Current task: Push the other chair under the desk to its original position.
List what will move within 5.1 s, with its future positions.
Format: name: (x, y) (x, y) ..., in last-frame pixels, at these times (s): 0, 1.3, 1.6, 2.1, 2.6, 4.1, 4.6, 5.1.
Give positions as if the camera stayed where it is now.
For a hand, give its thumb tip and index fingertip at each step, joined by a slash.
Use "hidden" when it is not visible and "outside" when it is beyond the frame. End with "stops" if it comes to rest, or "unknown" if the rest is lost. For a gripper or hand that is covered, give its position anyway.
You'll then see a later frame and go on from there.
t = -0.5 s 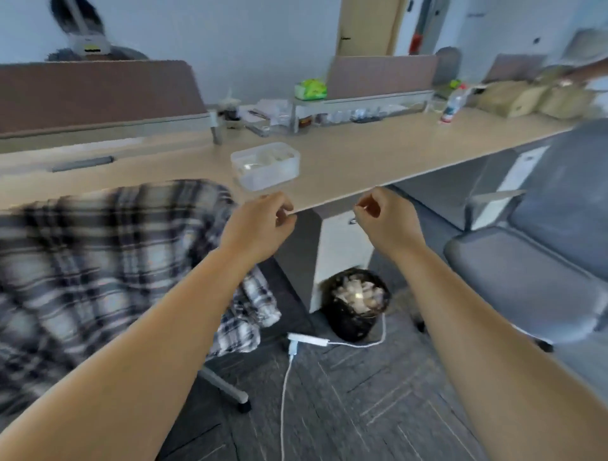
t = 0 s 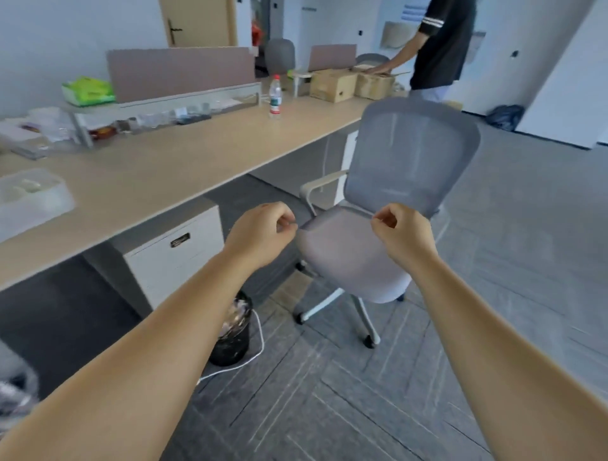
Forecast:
gray mesh office chair: (385, 214) (385, 214) (385, 214) (383, 207) (386, 210) (381, 224) (349, 209) (323, 195)
left hand: (293, 219)/(292, 217) (467, 139)/(463, 140) (474, 124)/(461, 125) (468, 119)/(449, 120) (479, 128)/(469, 128) (462, 148)/(446, 145) (409, 133)/(394, 131) (365, 118)/(353, 116)
right hand: (376, 216)/(373, 221) (518, 141)/(514, 143) (508, 129)/(505, 131) (495, 121)/(493, 122) (493, 123)/(489, 125) (473, 141)/(466, 135) (421, 128)/(423, 124) (376, 114)/(382, 109)

